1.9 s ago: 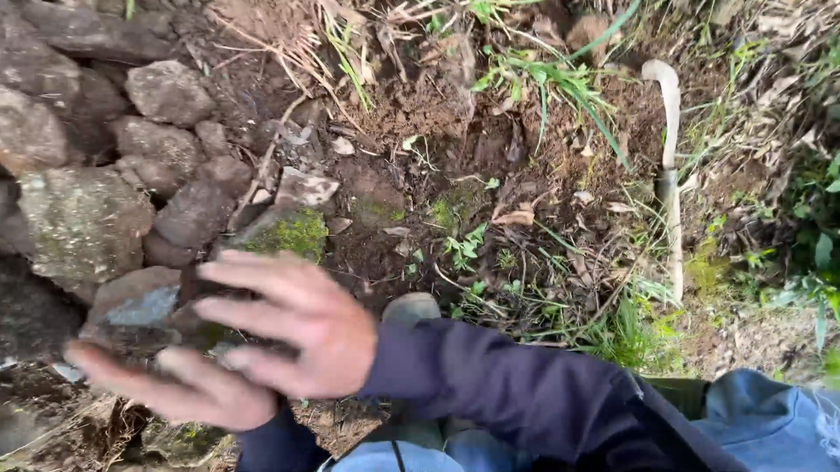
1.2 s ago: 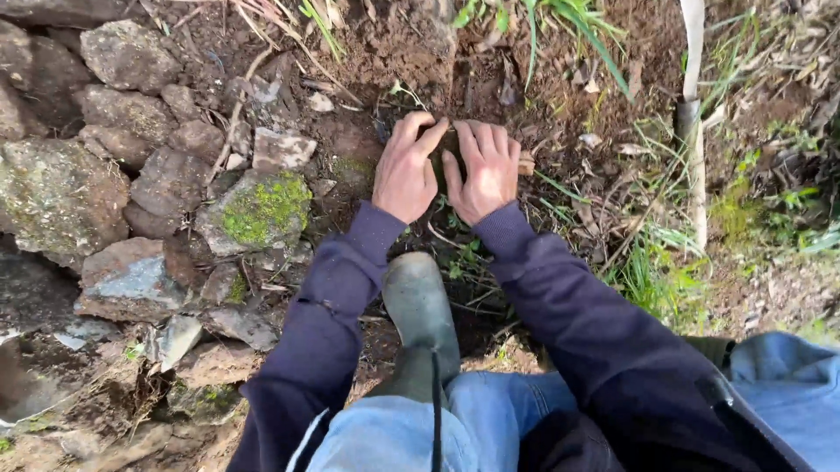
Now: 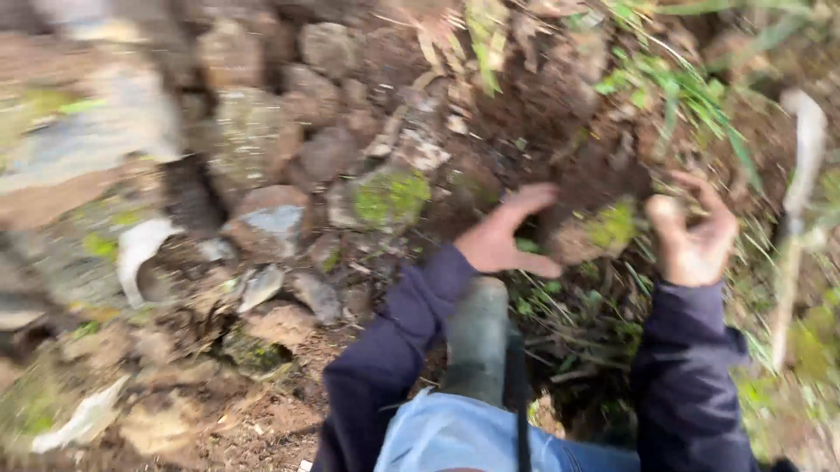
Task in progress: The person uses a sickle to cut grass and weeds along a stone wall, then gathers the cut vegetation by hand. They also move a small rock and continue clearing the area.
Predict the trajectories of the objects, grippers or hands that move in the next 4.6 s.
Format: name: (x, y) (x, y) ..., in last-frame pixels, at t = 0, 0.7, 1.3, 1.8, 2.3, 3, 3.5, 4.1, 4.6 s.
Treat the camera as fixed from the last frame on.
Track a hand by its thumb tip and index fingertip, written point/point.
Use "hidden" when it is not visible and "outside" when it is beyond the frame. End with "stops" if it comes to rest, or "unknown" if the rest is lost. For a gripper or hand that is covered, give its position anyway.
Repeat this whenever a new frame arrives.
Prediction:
moss-covered brown rock: (597, 203) (341, 184) stops
large flat brown rock: hidden hidden outside outside outside (597, 41) (607, 191) (524, 205) (293, 296)
left hand: (548, 271)/(555, 196) (330, 242)/(283, 232) (581, 57)/(603, 15) outside outside (562, 69)/(542, 34) (565, 167)/(538, 137) (432, 261)/(409, 194) (251, 357)/(201, 363)
right hand: (655, 200)/(666, 177) (354, 202)/(366, 135) (588, 62)/(617, 16) (562, 43)/outside outside (567, 87)/(637, 25) (630, 178)/(661, 193) (527, 214)/(563, 177) (274, 336)/(271, 279)

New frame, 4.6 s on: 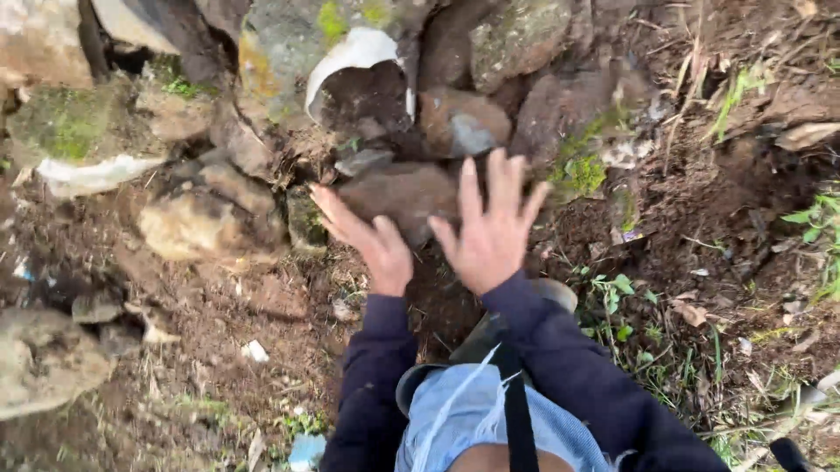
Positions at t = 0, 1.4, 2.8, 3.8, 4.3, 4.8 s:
sickle with wooden handle: (814, 400) (819, 397) (786, 379) (837, 385) outside outside
left hand: (381, 219)/(326, 194) (839, 298)/outside (812, 219)/(823, 210) (733, 230)/(727, 253) (750, 408)/(711, 403) (758, 362)/(763, 307)
right hand: (428, 215)/(469, 162) (798, 419)/(815, 425) (770, 389)/(796, 380) (814, 416)/outside outside outside

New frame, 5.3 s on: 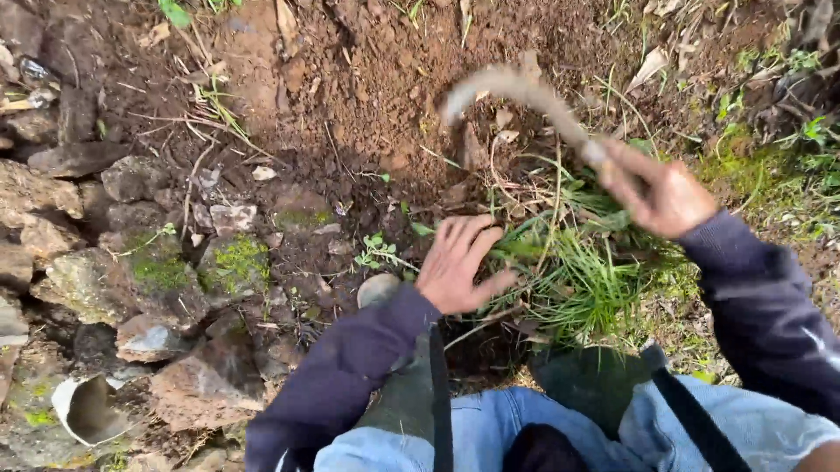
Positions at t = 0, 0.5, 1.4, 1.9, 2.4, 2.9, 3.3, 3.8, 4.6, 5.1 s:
sickle with wooden handle: (588, 149) (633, 206) (654, 208) (670, 225) (763, 308) (711, 277) (679, 258) (627, 246) hidden hidden
bundle of cut grass and weeds: (567, 262) (571, 278) (579, 254) (561, 255) (594, 279) (595, 255) (595, 248) (565, 250) (572, 231) (584, 222)
left hand: (509, 277)/(503, 233) (468, 286)/(488, 230) (483, 283)/(484, 196) (472, 266)/(483, 192) (527, 318)/(559, 200) (521, 266)/(596, 172) (525, 271)/(567, 204) (495, 289)/(524, 215) (505, 255)/(501, 222) (534, 227)/(492, 176)
right hand: (611, 183)/(598, 140) (649, 234)/(639, 204) (665, 245)/(672, 211) (655, 251)/(671, 216) (758, 310)/(745, 308) (622, 308)/(617, 302) (662, 276)/(658, 277) (607, 285)/(623, 273) (562, 274)/(576, 268) (604, 281)/(610, 275)

